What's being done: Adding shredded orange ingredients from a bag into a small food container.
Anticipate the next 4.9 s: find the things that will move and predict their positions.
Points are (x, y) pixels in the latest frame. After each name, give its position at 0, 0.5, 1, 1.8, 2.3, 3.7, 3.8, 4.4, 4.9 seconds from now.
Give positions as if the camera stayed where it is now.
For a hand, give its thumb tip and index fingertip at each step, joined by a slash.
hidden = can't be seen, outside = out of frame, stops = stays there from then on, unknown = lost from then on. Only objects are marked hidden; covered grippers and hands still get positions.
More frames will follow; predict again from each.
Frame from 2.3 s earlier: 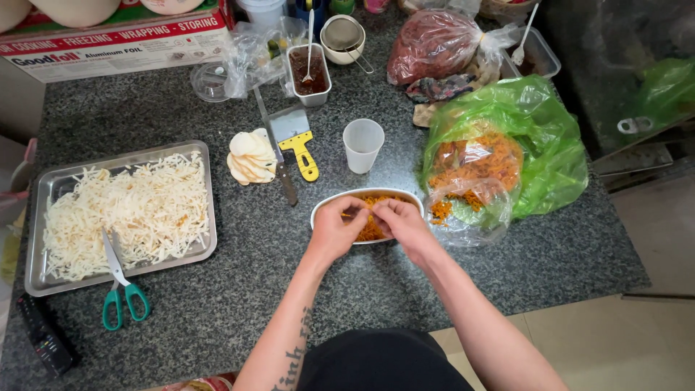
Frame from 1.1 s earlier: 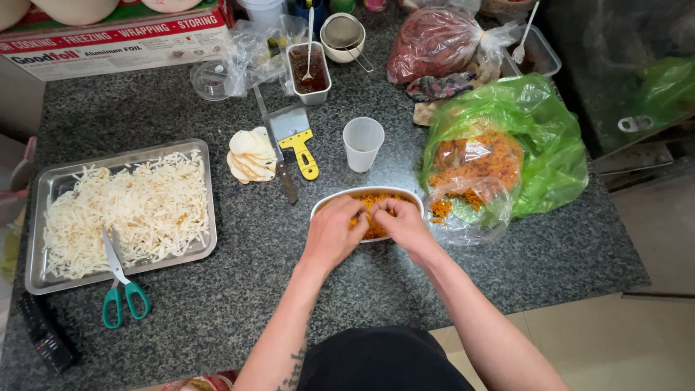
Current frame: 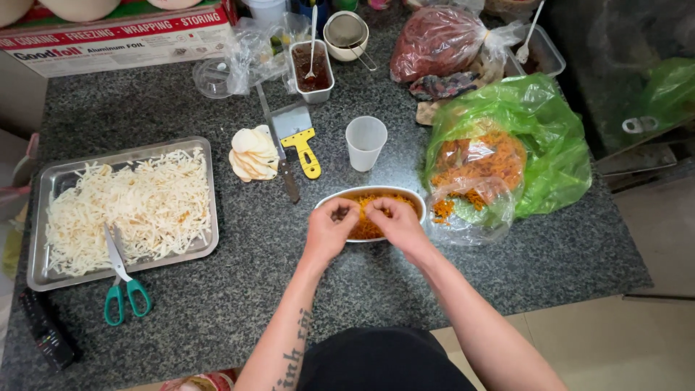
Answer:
clump of shredded orange food: (363, 210) (365, 207) (365, 211) (367, 214) (364, 220) (381, 213) (381, 215) (373, 215) (367, 211)
left hand: (357, 215)/(357, 211) (363, 213)/(361, 207) (363, 216)/(361, 213) (346, 212)/(348, 214) (356, 224)/(356, 219) (384, 220)/(384, 210) (381, 216)/(382, 211) (368, 215)/(370, 209) (353, 203)/(355, 199)
right hand: (368, 213)/(364, 213) (368, 213)/(366, 211) (368, 216)/(368, 215) (385, 210)/(381, 210) (371, 223)/(371, 213) (392, 186)/(366, 195) (391, 183)/(363, 193) (374, 199)/(366, 202) (379, 197)/(373, 203)

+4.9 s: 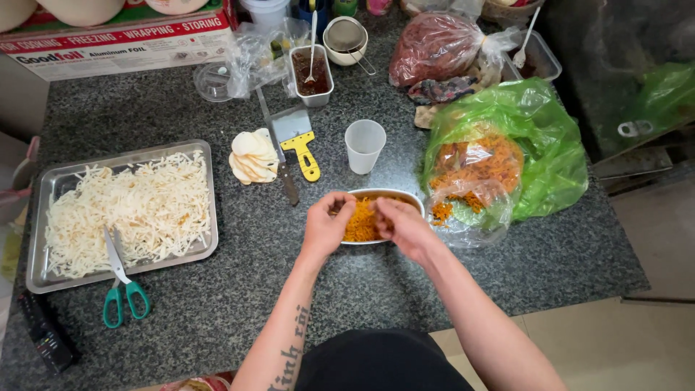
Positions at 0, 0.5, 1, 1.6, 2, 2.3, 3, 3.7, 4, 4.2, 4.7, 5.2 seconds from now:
left hand: (353, 206)/(355, 201) (366, 216)/(366, 209) (352, 209)/(352, 207) (366, 210)/(367, 204) (364, 209)/(367, 204) (361, 211)/(362, 204) (365, 211)/(364, 208) (361, 212)/(359, 209) (347, 208)/(346, 206) (339, 209)/(338, 206) (364, 214)/(362, 206) (362, 208)/(365, 203)
right hand: (379, 200)/(372, 205) (371, 208)/(373, 215) (389, 198)/(390, 204) (378, 202)/(379, 210) (374, 199)/(373, 215) (375, 200)/(375, 207) (370, 205)/(370, 213) (376, 208)/(375, 216) (381, 207)/(378, 215) (392, 203)/(387, 212) (383, 205)/(381, 214) (379, 203)/(374, 217)

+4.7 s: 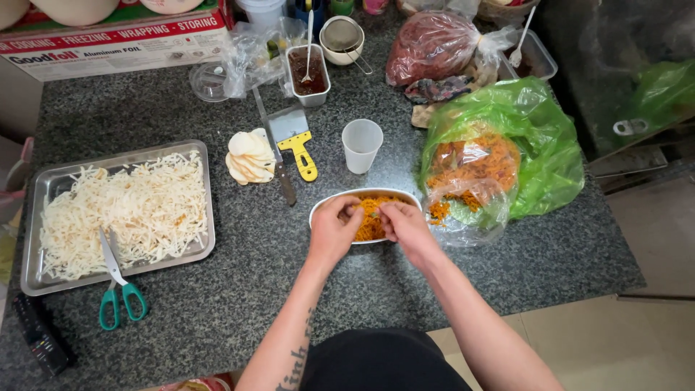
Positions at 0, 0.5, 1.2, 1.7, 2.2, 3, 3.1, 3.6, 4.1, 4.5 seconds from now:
left hand: (363, 214)/(360, 206) (361, 207)/(363, 202) (362, 208)/(361, 203) (361, 210)/(363, 205) (359, 211)/(362, 208) (336, 204)/(338, 201) (338, 204)/(339, 202) (366, 218)/(364, 212) (364, 220)/(362, 217) (366, 225)/(363, 225)
right hand: (382, 204)/(380, 214) (378, 202)/(373, 216) (372, 206)/(373, 203) (370, 212)/(368, 207) (367, 214)/(374, 209) (381, 213)/(379, 216) (381, 213)/(378, 214) (373, 216)/(372, 216) stops

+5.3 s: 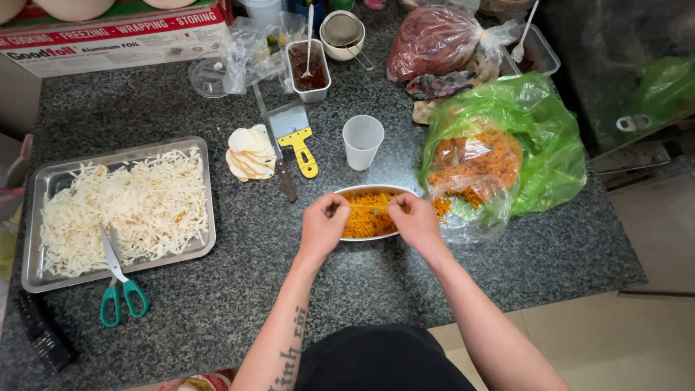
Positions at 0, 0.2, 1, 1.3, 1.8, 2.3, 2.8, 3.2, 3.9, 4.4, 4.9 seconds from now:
clump of shredded orange food: (369, 209) (371, 212) (369, 213) (369, 212) (367, 214) (391, 215) (378, 218) (366, 210) (371, 204) stops
left hand: (344, 211)/(348, 207) (340, 206)/(345, 206) (366, 217)/(364, 211) (359, 215)/(358, 210) (352, 216)/(351, 213) (355, 211)/(355, 214) (368, 217)/(369, 213) (355, 202)/(358, 203) (368, 213)/(365, 203) (371, 215)/(366, 207) (367, 221)/(364, 220)
right hand: (390, 209)/(388, 210) (396, 205)/(391, 205) (373, 219)/(372, 215) (381, 213)/(376, 208) (380, 213)/(384, 213) (399, 191)/(380, 193) (379, 200)/(367, 196) (376, 212)/(370, 202) (387, 206)/(378, 192) (377, 208)/(375, 194) (375, 214)/(369, 199)

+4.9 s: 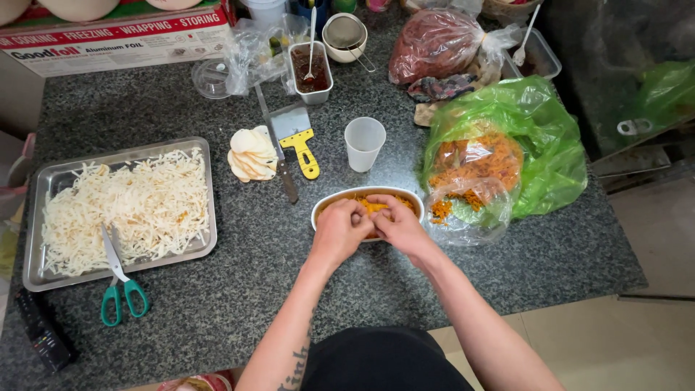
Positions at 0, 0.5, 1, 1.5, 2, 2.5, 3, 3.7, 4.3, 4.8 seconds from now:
left hand: (367, 222)/(364, 221) (366, 217)/(366, 214) (346, 209)/(352, 211) (361, 210)/(363, 219) (363, 211)/(362, 208) (362, 210)/(362, 207) (349, 203)/(351, 200) (362, 215)/(359, 212) (353, 210)/(354, 207) (367, 215)/(365, 213)
right hand: (375, 215)/(369, 200) (380, 210)/(371, 192) (385, 205)/(373, 203) (369, 207)/(368, 203) (373, 212)/(368, 212) (372, 205)/(367, 212) (378, 194)/(378, 198) (368, 213)/(367, 215) (379, 201)/(378, 203) (373, 207)/(371, 207)

